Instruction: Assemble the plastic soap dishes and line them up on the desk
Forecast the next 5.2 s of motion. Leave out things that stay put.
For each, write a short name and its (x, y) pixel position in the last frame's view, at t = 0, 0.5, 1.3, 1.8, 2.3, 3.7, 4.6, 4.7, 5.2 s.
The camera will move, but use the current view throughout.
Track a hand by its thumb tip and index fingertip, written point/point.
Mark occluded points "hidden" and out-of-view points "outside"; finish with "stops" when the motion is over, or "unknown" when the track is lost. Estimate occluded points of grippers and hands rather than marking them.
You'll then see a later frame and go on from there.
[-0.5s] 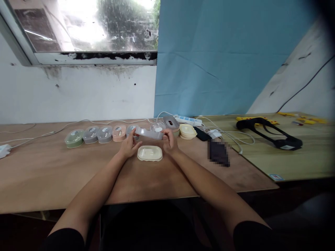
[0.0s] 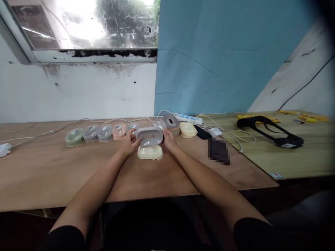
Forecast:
gray slotted soap dish tray: (150, 137) (151, 146) (153, 152) (152, 151) (147, 146) stops
clear soap dish lid: (158, 125) (158, 125) (158, 125) (158, 125) (158, 125) (145, 134) (148, 142) stops
left hand: (140, 139)/(136, 130) (142, 141)/(142, 139) (147, 147)/(144, 146) (141, 146)/(144, 144) (137, 143)/(140, 140) (140, 138)/(129, 123) (141, 138)/(139, 135) (141, 138)/(140, 138) (142, 140)/(140, 145)
right hand: (163, 129)/(159, 134) (158, 136)/(161, 142) (157, 138)/(159, 141) (155, 140)/(157, 140) (155, 142)/(154, 140) (152, 141)/(155, 136) (155, 136)/(160, 144) (155, 137)/(160, 145) (154, 139)/(162, 146)

